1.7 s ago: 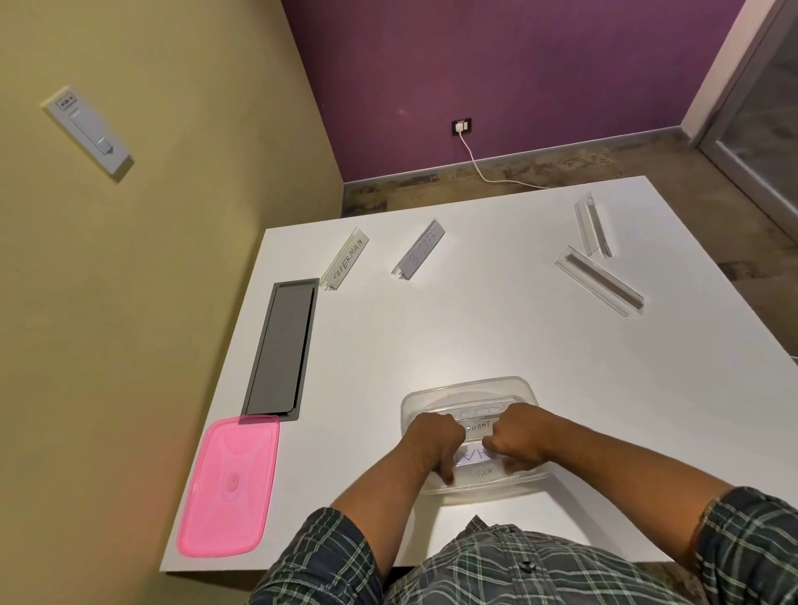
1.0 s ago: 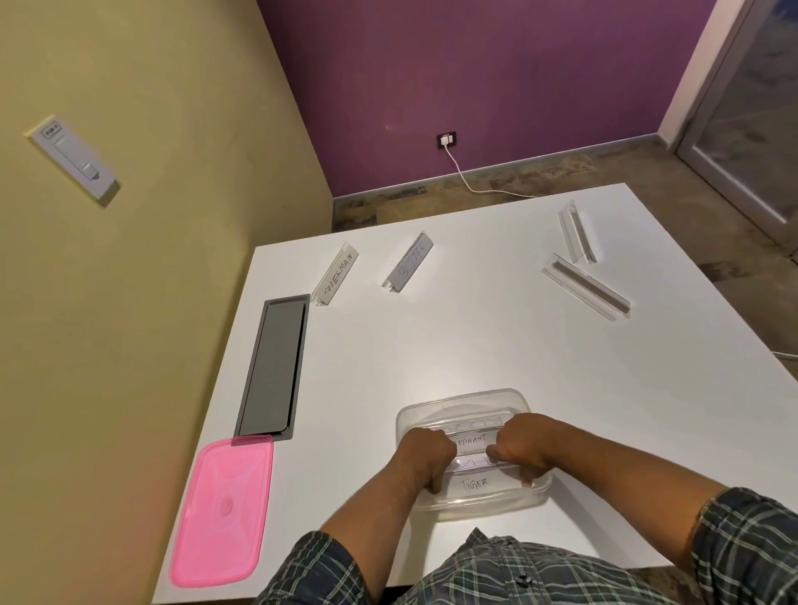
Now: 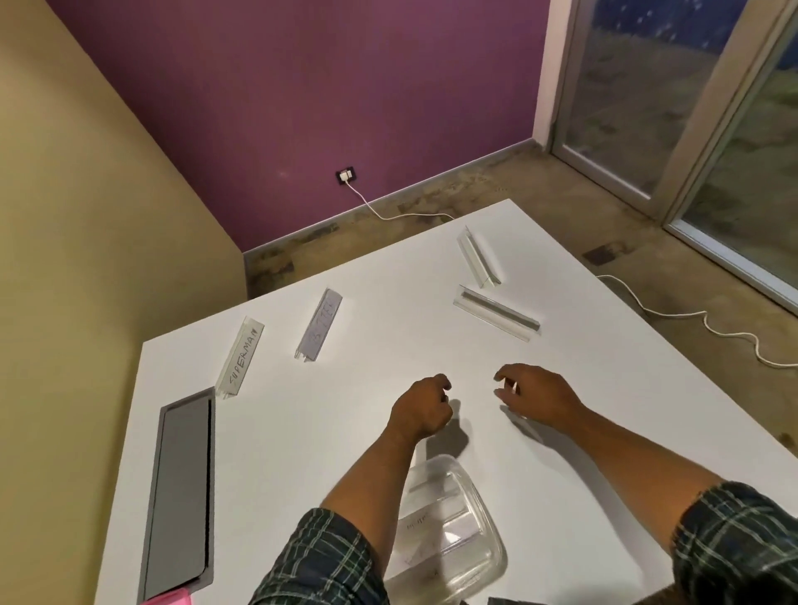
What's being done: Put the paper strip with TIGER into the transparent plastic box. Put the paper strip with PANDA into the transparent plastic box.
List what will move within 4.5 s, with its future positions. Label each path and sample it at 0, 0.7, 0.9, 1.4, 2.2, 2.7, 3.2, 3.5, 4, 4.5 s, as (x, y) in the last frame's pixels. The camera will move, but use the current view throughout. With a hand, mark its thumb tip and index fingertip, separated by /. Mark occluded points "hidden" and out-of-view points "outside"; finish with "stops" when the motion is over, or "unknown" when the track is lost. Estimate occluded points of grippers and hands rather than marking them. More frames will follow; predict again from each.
PANDA name strip: (497, 312) (497, 312) (497, 310) (466, 316) (397, 382) (380, 459) (389, 498) (398, 513) (405, 522) (409, 529)
left hand: (441, 403)/(449, 385) (517, 358)/(511, 325) (522, 356)/(510, 324) (477, 320)/(482, 339) (386, 412)/(393, 415) (342, 474)/(358, 476) (358, 513)/(368, 503) (360, 538)/(368, 510) (337, 543)/(350, 532) (332, 547)/(346, 547)
right hand: (502, 389)/(501, 379) (547, 332)/(542, 316) (540, 323)/(536, 318) (505, 328)/(501, 326) (401, 438)/(413, 422) (405, 470)/(375, 413) (426, 510)/(406, 468) (428, 520)/(408, 481) (445, 514)/(421, 488) (453, 495)/(438, 487)

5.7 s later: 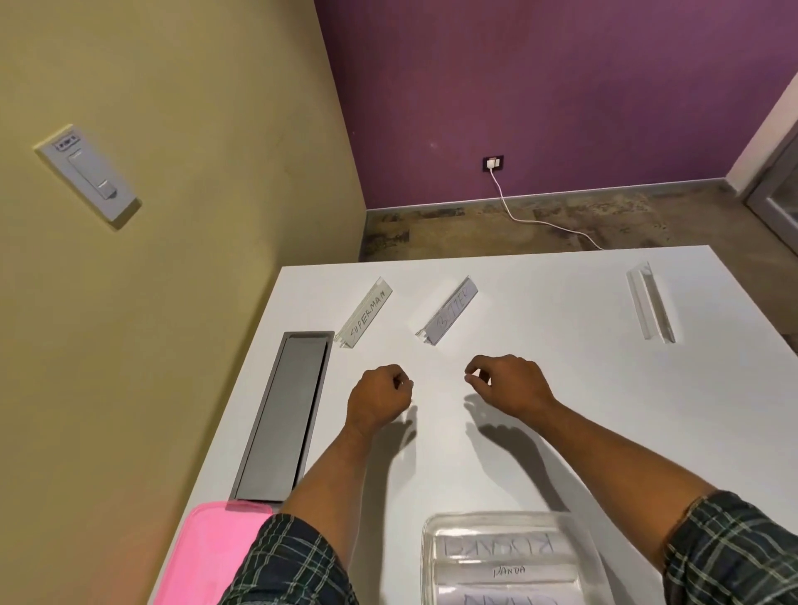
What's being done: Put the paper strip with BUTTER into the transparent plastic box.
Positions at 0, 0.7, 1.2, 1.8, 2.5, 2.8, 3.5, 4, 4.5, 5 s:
BUTTER name strip: (449, 311) (449, 311) (453, 311) (446, 328) (440, 378) (473, 425) (494, 530) (515, 557) (504, 568) (502, 570)
left hand: (406, 383)/(407, 387) (426, 354)/(428, 329) (429, 361)/(439, 341) (453, 337)/(433, 335) (433, 418)/(440, 415) (436, 456)/(446, 459) (447, 520)/(453, 530) (464, 523)/(462, 525) (446, 561)/(453, 542) (450, 567)/(448, 542)
right hand: (471, 374)/(470, 372) (430, 346)/(443, 326) (449, 341)/(454, 334) (472, 352)/(472, 352) (461, 436)/(472, 433) (475, 475)/(471, 446) (557, 591)/(529, 524) (578, 598)/(562, 542) (561, 587)/(557, 544) (568, 561)/(561, 550)

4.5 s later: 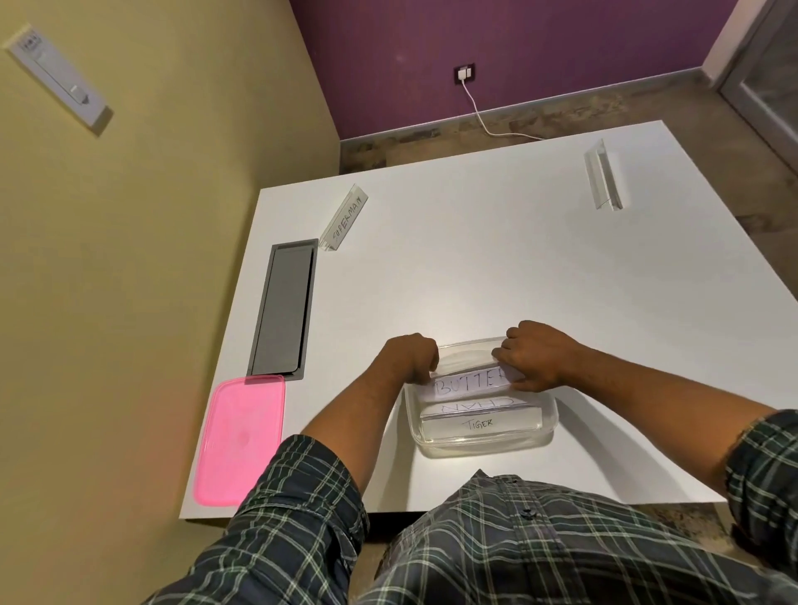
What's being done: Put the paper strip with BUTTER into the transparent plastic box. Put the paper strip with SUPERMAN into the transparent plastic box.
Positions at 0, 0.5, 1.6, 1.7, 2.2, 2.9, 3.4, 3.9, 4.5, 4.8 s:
SUPERMAN name strip: (344, 217) (344, 217) (344, 217) (344, 217) (344, 217) (340, 218) (364, 237) (418, 270) (471, 344) (478, 375)
left hand: (425, 380)/(430, 370) (429, 385)/(427, 371) (376, 289)/(377, 303) (361, 281)/(366, 291) (333, 256)/(324, 251) (328, 240)/(325, 240) (333, 257)/(339, 258) (369, 283)/(369, 286) (423, 351)/(416, 357) (433, 385)/(426, 388)
right hand: (514, 383)/(511, 358) (521, 371)/(516, 366) (429, 280)/(437, 284) (418, 269)/(419, 272) (376, 237)/(379, 220) (347, 216)/(350, 191) (394, 231)/(389, 203) (459, 276)/(454, 251) (519, 347)/(511, 316) (530, 381)/(523, 347)

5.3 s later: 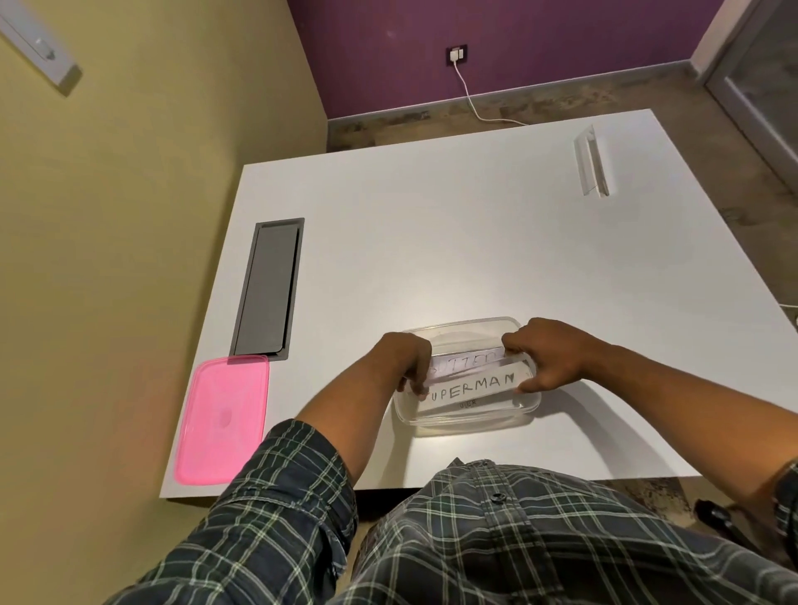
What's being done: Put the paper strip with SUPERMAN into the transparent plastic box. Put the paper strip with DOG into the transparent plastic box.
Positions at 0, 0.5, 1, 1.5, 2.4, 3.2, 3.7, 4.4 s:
SUPERMAN name strip: (471, 385) (468, 400) stops
DOG name strip: (591, 163) (591, 163) (591, 163) (591, 163) (591, 163) (591, 163) (581, 166) (511, 223)
left hand: (415, 400)/(409, 389) (425, 397)/(419, 378) (428, 398)/(425, 375) (502, 292)/(492, 308) (587, 214)/(585, 185) (596, 211)/(589, 181) (595, 193)/(591, 185) (500, 241)/(510, 241)
right hand: (522, 388)/(516, 357) (511, 396)/(499, 372) (514, 391)/(504, 376) (534, 298)/(534, 301) (623, 203)/(625, 201) (605, 185)/(608, 180) (614, 183)/(618, 181) (520, 264)/(534, 262)

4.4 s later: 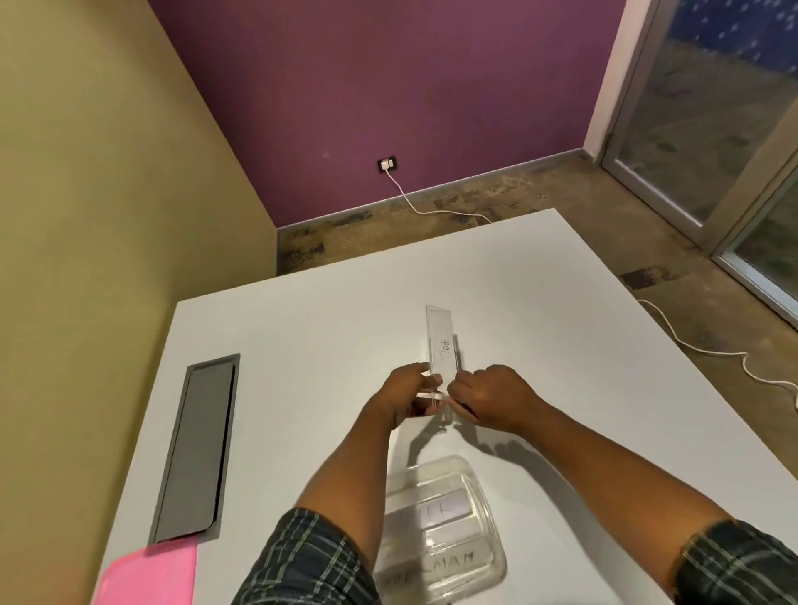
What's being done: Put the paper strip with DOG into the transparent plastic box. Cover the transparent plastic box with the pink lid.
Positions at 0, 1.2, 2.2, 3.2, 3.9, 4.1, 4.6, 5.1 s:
DOG name strip: (441, 349) (408, 523) (408, 521) (403, 532) hidden hidden hidden hidden
pink plastic lid: (147, 579) (147, 579) (147, 579) (147, 579) (147, 579) (147, 579) (147, 579) outside
left hand: (430, 377)/(441, 373) (362, 542)/(377, 512) (363, 534)/(368, 512) (366, 526)/(355, 515) (217, 600)/(175, 574) outside outside outside
right hand: (454, 400)/(467, 397) (449, 521)/(429, 483) (445, 508)/(437, 484) (415, 512)/(420, 483) (292, 525)/(279, 477) (245, 551)/(230, 503) (172, 582)/(162, 548) outside/(169, 566)

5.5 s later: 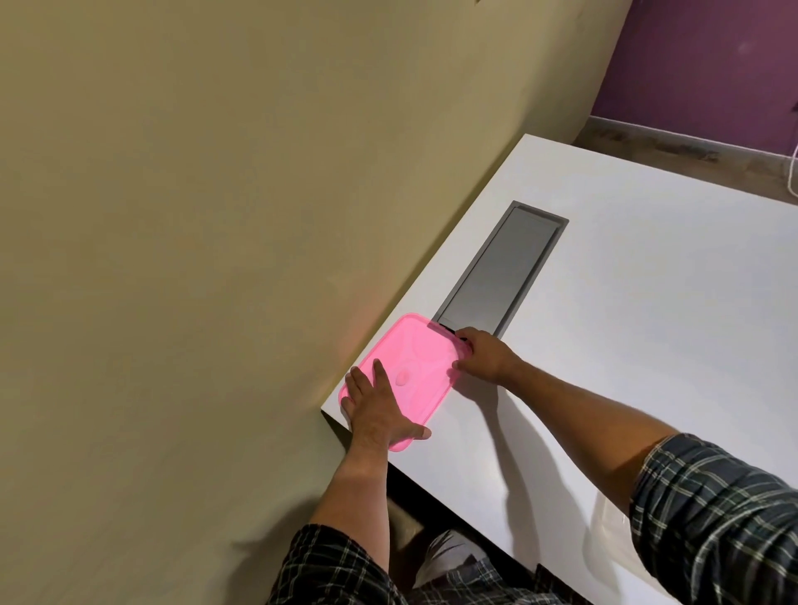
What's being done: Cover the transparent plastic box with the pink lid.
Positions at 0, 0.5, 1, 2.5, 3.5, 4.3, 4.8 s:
pink plastic lid: (403, 378) (401, 392) (456, 360) (722, 496) (741, 533) (742, 537) (749, 541)
left hand: (430, 432)/(373, 362) (428, 444)/(372, 360) (433, 341)/(397, 343) (661, 470)/(612, 451) (646, 504)/(632, 486) (628, 530)/(664, 421) (620, 526)/(664, 422)
right hand: (454, 366)/(458, 341) (465, 371)/(472, 378) (533, 329)/(536, 339) outside outside outside outside

